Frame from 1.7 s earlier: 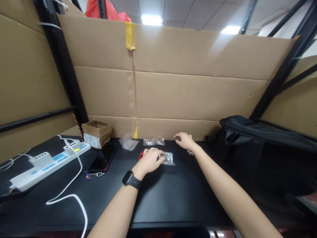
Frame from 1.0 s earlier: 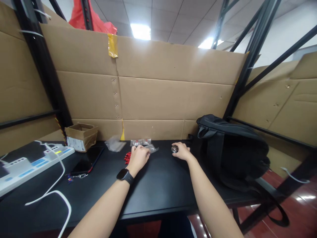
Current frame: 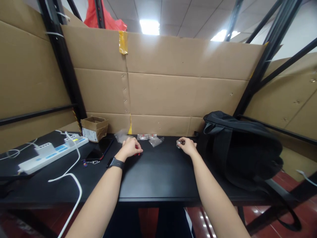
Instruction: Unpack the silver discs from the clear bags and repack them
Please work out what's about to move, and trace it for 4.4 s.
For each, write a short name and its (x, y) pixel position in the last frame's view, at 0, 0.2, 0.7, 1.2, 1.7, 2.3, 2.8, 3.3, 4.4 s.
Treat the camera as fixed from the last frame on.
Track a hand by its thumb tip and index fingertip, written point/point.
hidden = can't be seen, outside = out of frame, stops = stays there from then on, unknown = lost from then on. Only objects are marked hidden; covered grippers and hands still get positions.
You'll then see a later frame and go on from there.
silver metal disc: (179, 143) (177, 144) (175, 141) (158, 140) (154, 143) (155, 144) (153, 146) (152, 148) (159, 154)
small red peg: (140, 153) (139, 153) (142, 148) (150, 141) (153, 144) (153, 144) (152, 146) (154, 147) (159, 152)
left hand: (141, 150)/(139, 151) (140, 153)/(138, 153) (143, 149)/(143, 151) (151, 143)/(151, 142) (154, 145)/(156, 145) (155, 145)/(157, 144) (154, 147)/(152, 141) (155, 147)/(152, 140) (137, 148)/(139, 148)
right hand: (178, 145)/(178, 143) (178, 145)/(177, 142) (175, 144)/(174, 140) (159, 144)/(160, 137) (155, 148)/(156, 141) (155, 150)/(156, 144) (153, 152)/(155, 145) (155, 149)/(155, 147) (162, 149)/(163, 150)

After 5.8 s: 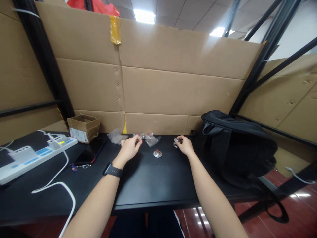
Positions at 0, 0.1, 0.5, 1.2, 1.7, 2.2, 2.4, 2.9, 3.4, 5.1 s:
silver metal disc: (158, 154) (158, 154) (158, 154) (158, 154) (158, 154) (158, 154) (158, 154) (158, 156) hidden (152, 142)
silver metal disc: (176, 141) (173, 139) (152, 141) (151, 144) (152, 147) (155, 146) (170, 148) (168, 154) (169, 153) (154, 142)
small red peg: hidden (144, 141) (149, 141) (149, 144) (153, 147) (157, 145) (161, 147) (169, 150) (169, 150) hidden
left hand: (141, 142)/(141, 143) (145, 142)/(145, 140) (151, 143)/(152, 143) (152, 145)/(152, 145) (154, 147)/(154, 149) (153, 145)/(154, 145) (154, 149)/(157, 146) (158, 154)/(159, 156) (152, 146)/(152, 148) (152, 142)/(153, 144)
right hand: (176, 142)/(176, 139) (173, 141)/(173, 137) (153, 148)/(154, 139) (152, 150)/(153, 143) (155, 147)/(154, 146) (161, 144)/(159, 145) (171, 144)/(170, 146) (170, 150)/(169, 150) (169, 150)/(169, 151) (156, 142)/(156, 144)

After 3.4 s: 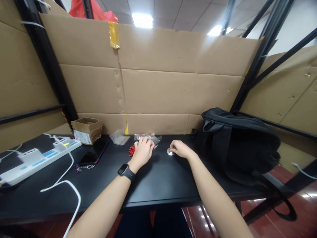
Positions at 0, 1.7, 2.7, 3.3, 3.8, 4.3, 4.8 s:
silver metal disc: (170, 152) (155, 141) (166, 138) (167, 142) (160, 152) (164, 151) (164, 150)
small red peg: (170, 149) hidden (164, 138) (169, 141) hidden hidden hidden
left hand: (153, 145)/(154, 147) (153, 142)/(154, 143) (154, 147)/(153, 140) (155, 150)/(158, 152) (155, 155)/(158, 150) (154, 151)/(156, 148) (152, 149)/(156, 152)
right hand: (171, 149)/(170, 150) (157, 141)/(157, 143) (165, 141)/(166, 134) (168, 145)/(168, 140) (162, 155)/(160, 151) (163, 156)/(162, 152) (162, 156)/(162, 152)

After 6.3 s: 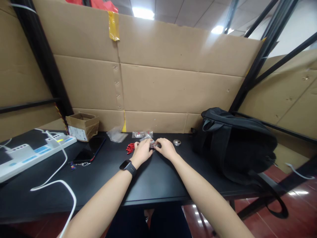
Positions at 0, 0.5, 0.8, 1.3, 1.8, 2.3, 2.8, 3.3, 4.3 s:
small clear plastic bag: (151, 143) (157, 149) (158, 150) (156, 148) (157, 148) (159, 147) (157, 147) stops
left hand: (151, 150)/(154, 142) (156, 157)/(161, 144) (156, 158)/(162, 144) (154, 154)/(159, 144) (152, 151)/(154, 148) (156, 148)/(155, 150) (154, 147)/(154, 150) (156, 152)/(155, 153) (153, 151)/(155, 150)
right hand: (156, 148)/(156, 146) (160, 157)/(160, 148) (159, 153)/(162, 143) (158, 150)/(161, 142) (163, 148)/(161, 147) (165, 145)/(163, 142) (164, 153)/(162, 141) (163, 155)/(159, 143) (162, 149)/(162, 150)

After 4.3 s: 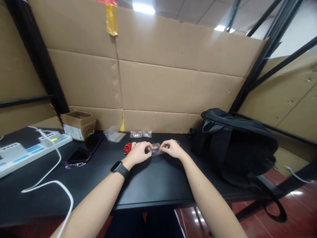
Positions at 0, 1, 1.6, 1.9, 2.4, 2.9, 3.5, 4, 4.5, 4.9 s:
small clear plastic bag: (155, 148) (154, 148) (154, 146) (151, 143) (153, 138) (153, 139) (160, 134) (157, 133) stops
small clear plastic bag: (157, 153) (157, 153) (157, 153) (157, 153) (157, 153) (157, 153) (155, 147) (153, 145) (150, 139) (148, 140)
left hand: (151, 150)/(153, 149) (151, 150)/(152, 147) (152, 149)/(152, 147) (149, 145)/(149, 144) (150, 140)/(150, 142) (150, 140)/(151, 141) (153, 150)/(154, 151) (149, 147)/(150, 151) (149, 147)/(151, 144) (128, 142)/(131, 141)
right hand: (161, 148)/(161, 149) (160, 147)/(157, 143) (158, 146)/(157, 146) (156, 142)/(156, 143) (155, 143)/(156, 140) (154, 143)/(157, 142) (161, 138)/(163, 135) (163, 132)/(165, 129) (176, 145)/(175, 139) (175, 143)/(175, 137)

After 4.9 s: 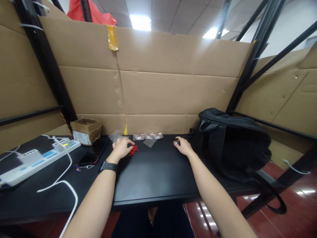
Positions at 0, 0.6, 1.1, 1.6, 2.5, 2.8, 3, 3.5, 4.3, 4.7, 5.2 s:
silver metal disc: (176, 143) (176, 142) (177, 141) (176, 139) (154, 142) (154, 142) (154, 143) (154, 142) (154, 144) stops
left hand: (132, 146)/(134, 144) (136, 146)/(138, 146) (134, 148)/(137, 150) (134, 144)/(136, 146) (154, 144)/(155, 144) (155, 144)/(156, 144) (156, 144)/(156, 145) (157, 143)/(157, 144) (157, 144)/(157, 144) (158, 146)/(158, 145) (155, 144)/(155, 144)
right hand: (176, 144)/(176, 138) (176, 143)/(176, 137) (177, 140)/(178, 134) (175, 140)/(177, 135) (156, 148)/(157, 139) (155, 150)/(157, 139) (155, 150)/(156, 142) (157, 146)/(156, 141) stops

